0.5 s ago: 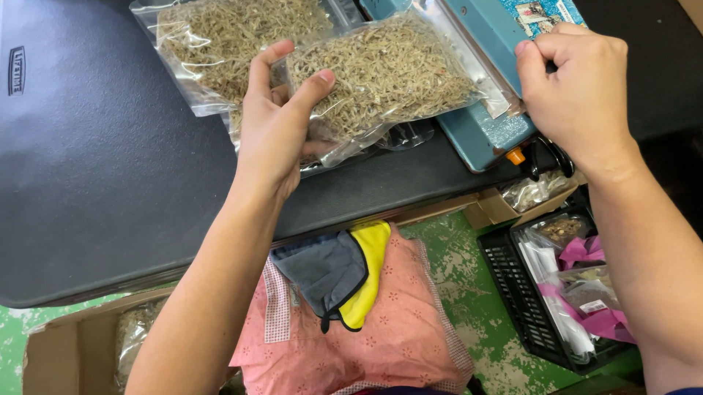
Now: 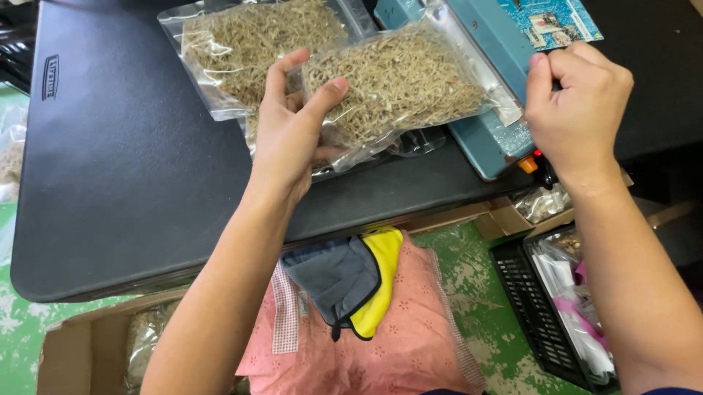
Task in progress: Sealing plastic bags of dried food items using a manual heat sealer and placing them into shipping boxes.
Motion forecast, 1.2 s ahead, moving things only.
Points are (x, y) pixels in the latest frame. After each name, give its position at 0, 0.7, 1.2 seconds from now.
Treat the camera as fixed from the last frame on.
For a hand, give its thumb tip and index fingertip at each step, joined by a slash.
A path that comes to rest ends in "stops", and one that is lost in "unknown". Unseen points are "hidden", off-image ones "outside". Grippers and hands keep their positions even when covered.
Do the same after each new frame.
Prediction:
clear bag of dried shreds: (395, 86) (401, 87) (381, 111)
blue heat sealer arm: (500, 38) (504, 39) (549, 31)
left hand: (340, 81)/(313, 55) (344, 83)/(316, 57) (318, 112)/(290, 73)
right hand: (538, 57)/(554, 97) (546, 54)/(560, 100) (573, 37)/(591, 22)

